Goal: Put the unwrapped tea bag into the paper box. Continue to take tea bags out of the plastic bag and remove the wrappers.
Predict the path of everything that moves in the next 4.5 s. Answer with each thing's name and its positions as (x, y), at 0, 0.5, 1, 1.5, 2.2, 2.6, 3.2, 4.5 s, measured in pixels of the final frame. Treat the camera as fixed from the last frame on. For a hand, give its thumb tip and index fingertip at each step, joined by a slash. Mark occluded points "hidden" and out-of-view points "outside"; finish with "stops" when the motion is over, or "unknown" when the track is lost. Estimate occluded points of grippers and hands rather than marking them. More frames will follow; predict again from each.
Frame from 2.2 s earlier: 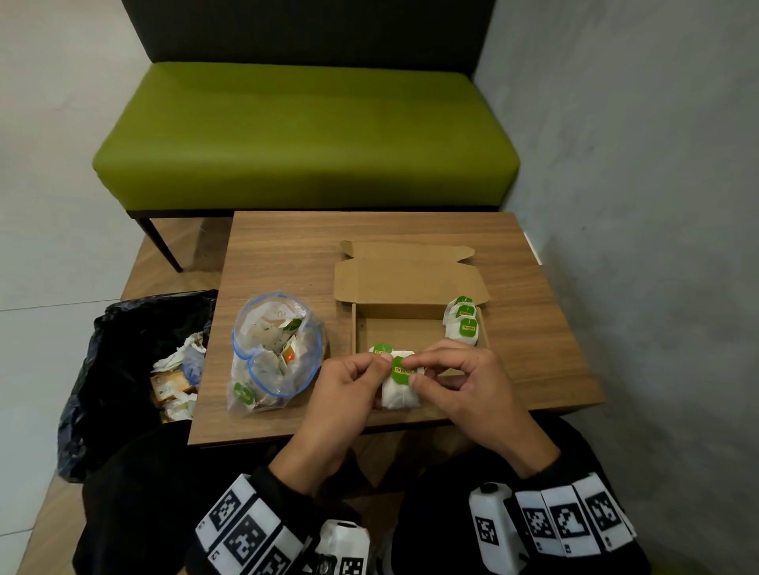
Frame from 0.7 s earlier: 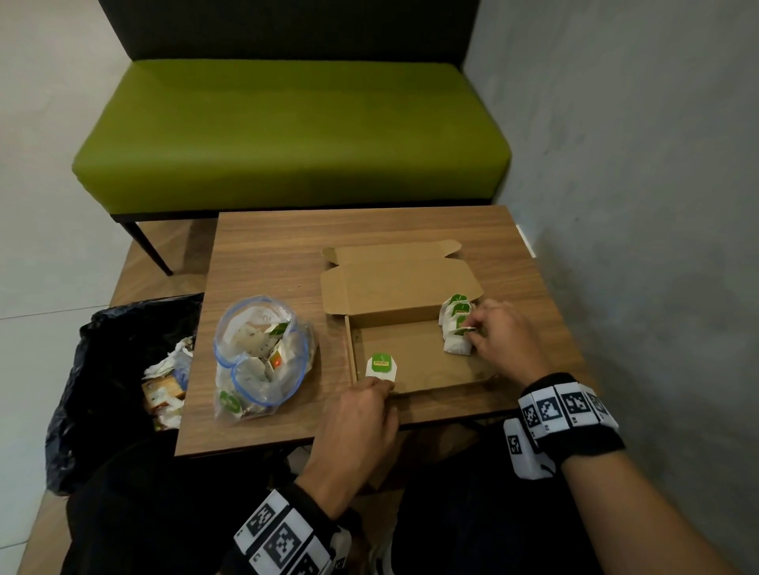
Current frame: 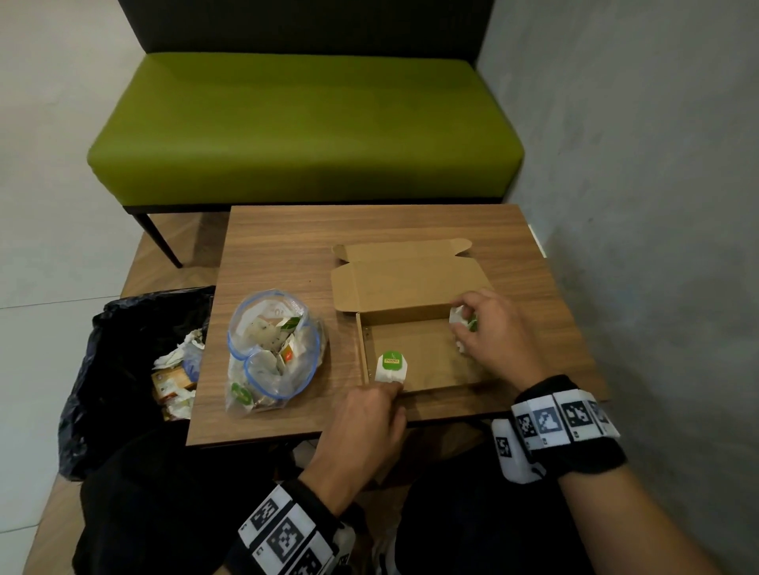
green-tagged tea bag: (391, 366) (387, 373) (476, 343) (474, 340) (475, 354) (473, 352) (470, 339) (464, 342)
left hand: (407, 399)/(411, 377) (394, 401)/(405, 393) (399, 395)/(404, 378) (391, 390)/(397, 380) (391, 391)/(400, 381) (391, 390)/(399, 380) (389, 392)/(399, 383) (284, 340)/(285, 325)
right hand: (450, 324)/(446, 301) (385, 370)/(385, 356) (478, 356)/(479, 341) (481, 336)/(471, 326) (475, 330)/(468, 331) (472, 341)/(464, 324) (480, 333)/(473, 327) (303, 353)/(286, 332)

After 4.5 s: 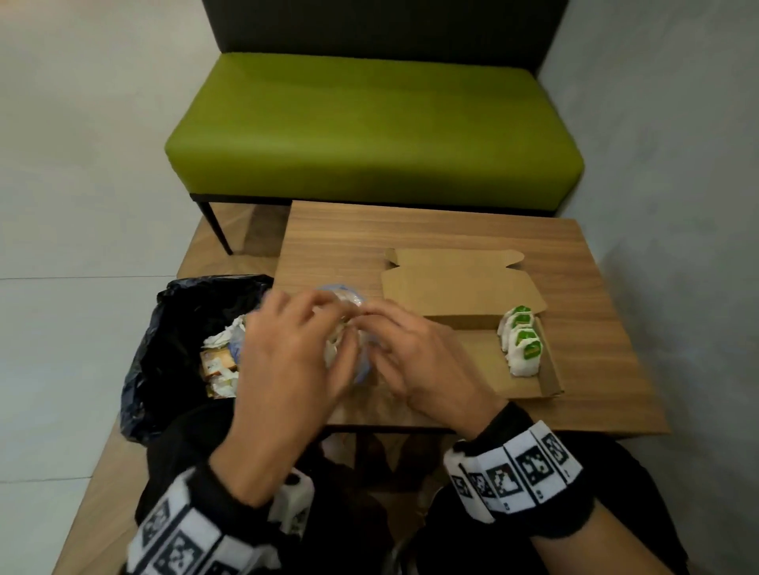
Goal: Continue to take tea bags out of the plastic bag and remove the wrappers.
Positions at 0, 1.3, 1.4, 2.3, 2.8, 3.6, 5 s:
green-tagged tea bag: hidden hidden hidden (408, 322) (461, 356) (492, 352) (529, 365)
clear plastic zip bag with blue rim: (345, 332) (349, 351) (349, 351) (357, 330) (394, 338) stops
left hand: (354, 332)/(354, 318) (332, 361)/(347, 322) (334, 362)/(348, 322) (357, 340)/(348, 292) (459, 359)/(466, 338) (487, 349)/(489, 343) (479, 402)/(488, 385)
right hand: (366, 347)/(350, 326) (371, 324)/(368, 324) (372, 317)/(372, 330) (418, 321)/(416, 330) (468, 350)/(465, 330) (506, 343)/(507, 345) (532, 359)/(534, 358)

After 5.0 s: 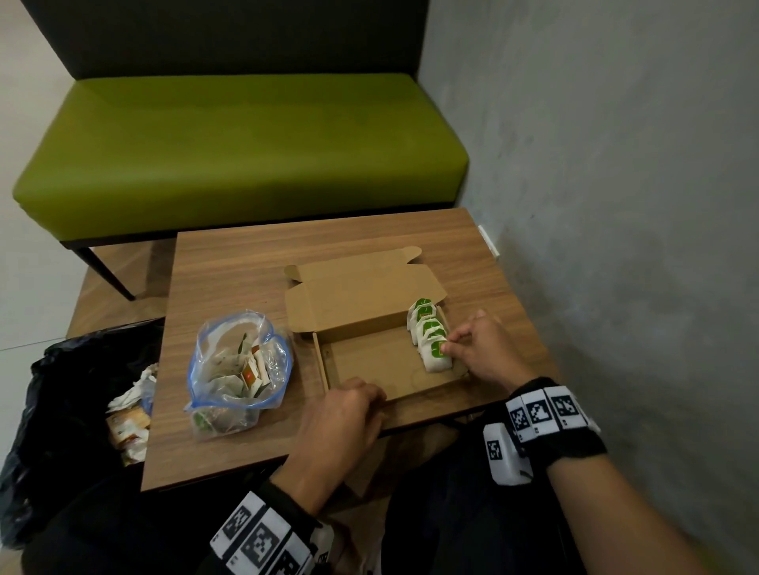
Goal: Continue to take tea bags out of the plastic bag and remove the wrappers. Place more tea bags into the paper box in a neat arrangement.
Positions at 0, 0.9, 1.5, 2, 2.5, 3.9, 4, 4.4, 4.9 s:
orange-tagged tea bag: hidden hidden hidden hidden (270, 330) (330, 350) (330, 354) (340, 350) (370, 321)
orange-tagged tea bag: hidden hidden hidden hidden hidden hidden hidden (301, 354) (285, 356)
clear plastic zip bag with blue rim: (237, 371) (237, 371) (224, 370) (230, 368) (229, 354) (221, 351) stops
left hand: (388, 402)/(396, 383) (272, 351)/(264, 342) (236, 400)/(219, 373) (247, 399)/(228, 363) (228, 361)/(204, 330) (330, 359)/(334, 342) (331, 360)/(332, 347) (320, 358)/(324, 347) (300, 358)/(303, 353)
right hand: (439, 346)/(440, 345) (316, 333)/(314, 325) (259, 381)/(260, 358) (256, 377)/(266, 366) (280, 331)/(283, 338) (335, 348)/(351, 330) (331, 351)/(344, 346) (342, 348)/(348, 341) (374, 323)/(378, 321)

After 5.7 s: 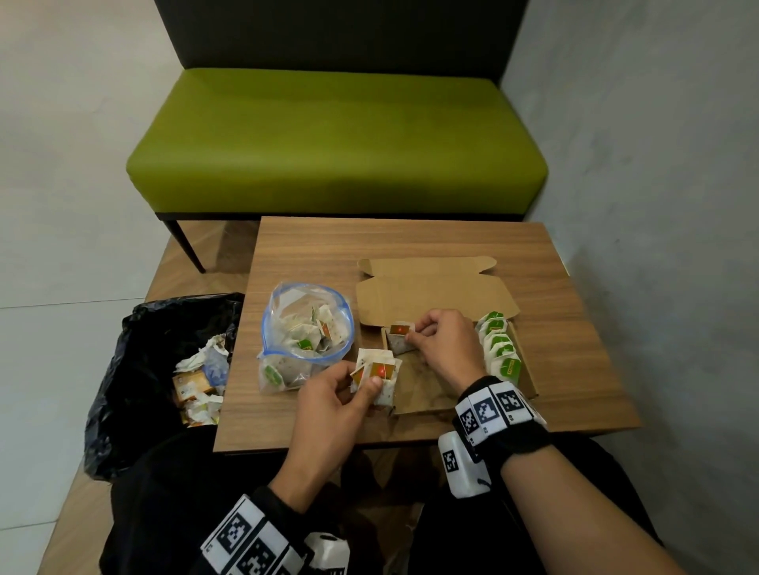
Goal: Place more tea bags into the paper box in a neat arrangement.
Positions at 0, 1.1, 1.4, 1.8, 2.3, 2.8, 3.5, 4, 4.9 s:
orange-tagged tea bag: (382, 377) (418, 361) (416, 348) (406, 344) (404, 342) (402, 335) stops
orange-tagged tea bag: (361, 370) (383, 359) (377, 364) (374, 369) (375, 372) (384, 365) (395, 372) (401, 356) (400, 349)
left hand: (378, 377)/(379, 370) (391, 365)/(397, 363) (381, 367)/(388, 370) (379, 371)/(383, 374) (378, 372)/(383, 376) (388, 365)/(391, 373) (396, 362)/(401, 369) (399, 360)/(401, 358) (397, 383)/(395, 366)
right hand: (404, 334)/(414, 338) (422, 359)/(427, 358) (418, 346)/(421, 343) (414, 341)/(418, 341) (408, 331)/(419, 337) (420, 328)/(422, 332) (399, 358)/(400, 361) (400, 358)/(402, 356) (404, 351)/(416, 347)

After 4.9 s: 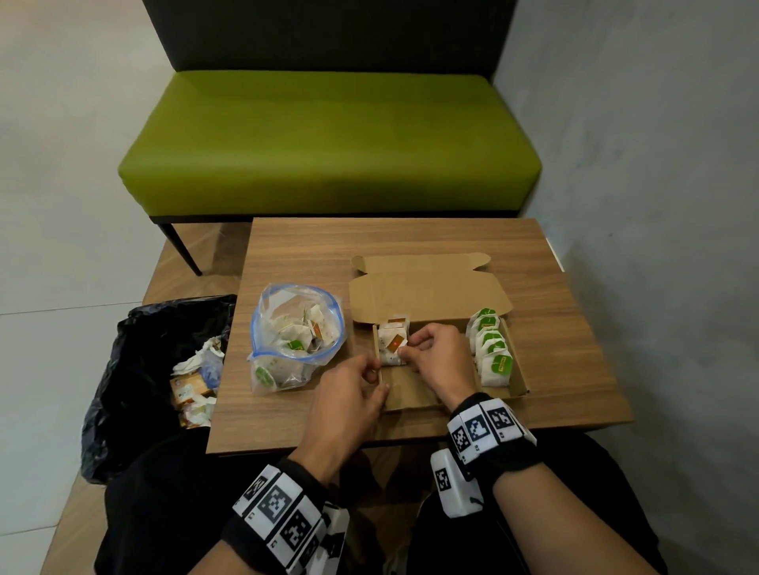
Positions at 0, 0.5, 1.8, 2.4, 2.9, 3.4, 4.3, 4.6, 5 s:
orange-tagged tea bag: hidden hidden hidden hidden hidden (353, 233) (408, 392) (370, 348) (393, 375)
clear plastic zip bag with blue rim: (295, 336) (295, 336) (295, 336) (310, 336) (310, 336) (312, 329) (299, 340) stops
left hand: (388, 381)/(386, 365) (384, 378)/(382, 358) (304, 320)/(289, 312) (300, 364)/(289, 315) (303, 362)/(293, 321) (308, 344)/(300, 317) (402, 394)/(393, 407) (357, 351)/(362, 365) (382, 368)/(392, 379)
right hand: (396, 349)/(408, 345) (398, 343)/(401, 338) (352, 313)/(357, 308) (333, 347)/(336, 323) (337, 334)/(336, 335) (355, 235)/(351, 242) (412, 298)/(407, 310) (404, 418)/(402, 425) (403, 430)/(409, 440)

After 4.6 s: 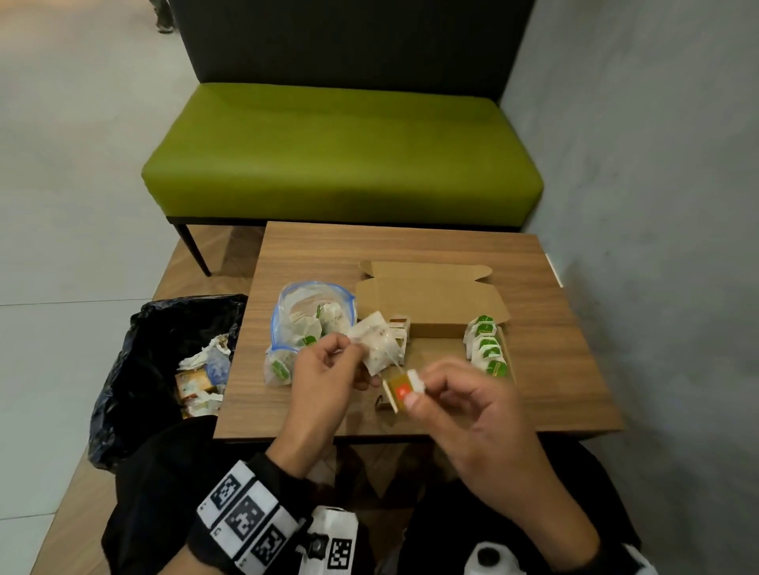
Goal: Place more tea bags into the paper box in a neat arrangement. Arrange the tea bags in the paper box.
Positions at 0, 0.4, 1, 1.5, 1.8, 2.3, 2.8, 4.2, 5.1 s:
orange-tagged tea bag: (375, 341) (395, 369) (389, 397) (406, 382) (394, 365) (407, 351) (394, 356) hidden hidden
left hand: (362, 346)/(366, 359) (385, 361)/(394, 371) (406, 400)/(422, 385) (381, 365)/(403, 376) (395, 370)/(405, 367) (390, 390)/(386, 366) (389, 394)/(385, 374) (305, 320)/(296, 308) (316, 377)/(304, 323)
right hand: (404, 401)/(402, 409) (402, 420)/(407, 430) (411, 392)/(409, 377) (406, 376)/(415, 345) (401, 364)/(410, 342) (416, 350)/(414, 350) (397, 359)/(405, 361) (349, 312)/(345, 304) (306, 368)/(311, 339)

